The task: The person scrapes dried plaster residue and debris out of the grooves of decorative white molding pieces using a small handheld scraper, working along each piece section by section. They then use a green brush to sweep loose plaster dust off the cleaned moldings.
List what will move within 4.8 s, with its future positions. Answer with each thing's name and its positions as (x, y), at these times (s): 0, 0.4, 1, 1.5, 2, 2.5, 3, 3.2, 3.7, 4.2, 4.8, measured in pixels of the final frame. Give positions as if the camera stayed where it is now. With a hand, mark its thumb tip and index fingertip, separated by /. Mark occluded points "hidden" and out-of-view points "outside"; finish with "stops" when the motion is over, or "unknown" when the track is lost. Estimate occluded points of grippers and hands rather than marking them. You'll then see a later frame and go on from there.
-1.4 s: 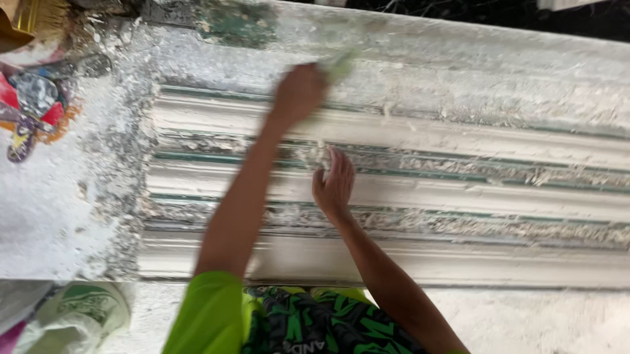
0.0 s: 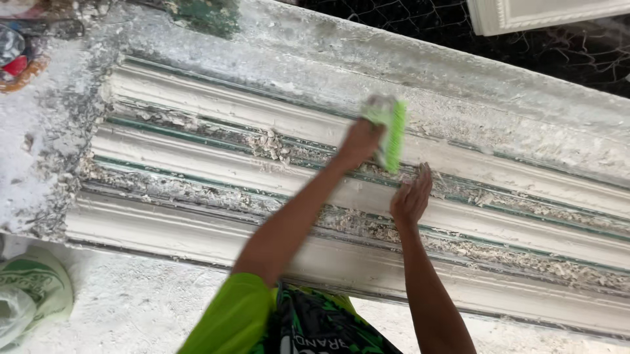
green hand brush: (388, 133) (172, 119) (121, 123) (259, 144) (321, 208) (159, 173) (57, 146) (233, 215) (22, 138) (46, 179) outside
left hand: (379, 120)/(372, 99) (145, 97)/(150, 79) (144, 111)/(132, 96) (251, 145)/(241, 112) (305, 205)/(298, 171) (180, 164)/(169, 144) (83, 145)/(59, 121) (228, 187)/(226, 180) (23, 159)/(42, 132) (34, 213)/(51, 187) (18, 248)/outside
right hand: (412, 174)/(424, 159) (400, 175)/(407, 160) (395, 173)/(402, 159) (426, 201)/(428, 192) (347, 199)/(350, 183) (367, 218)/(363, 221) (346, 212)/(345, 210) (306, 215)/(309, 200) (268, 218)/(284, 199) (269, 224)/(282, 205) (283, 281)/(303, 266)

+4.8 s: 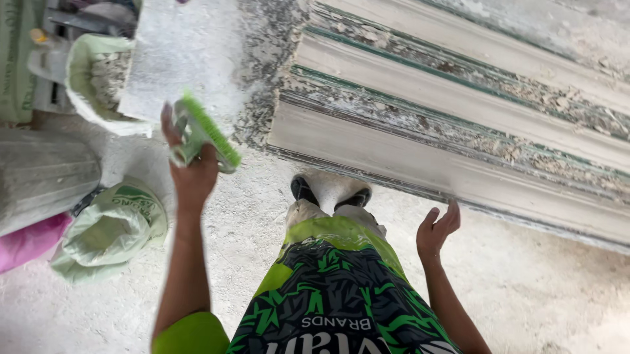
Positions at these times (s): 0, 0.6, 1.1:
green hand brush: (202, 133) (350, 169) (443, 198)
left hand: (216, 154)/(206, 124) (339, 178)/(339, 159) (441, 208)/(439, 186)
right hand: (435, 205)/(451, 194) (440, 211)/(429, 211) (461, 201)/(429, 199)

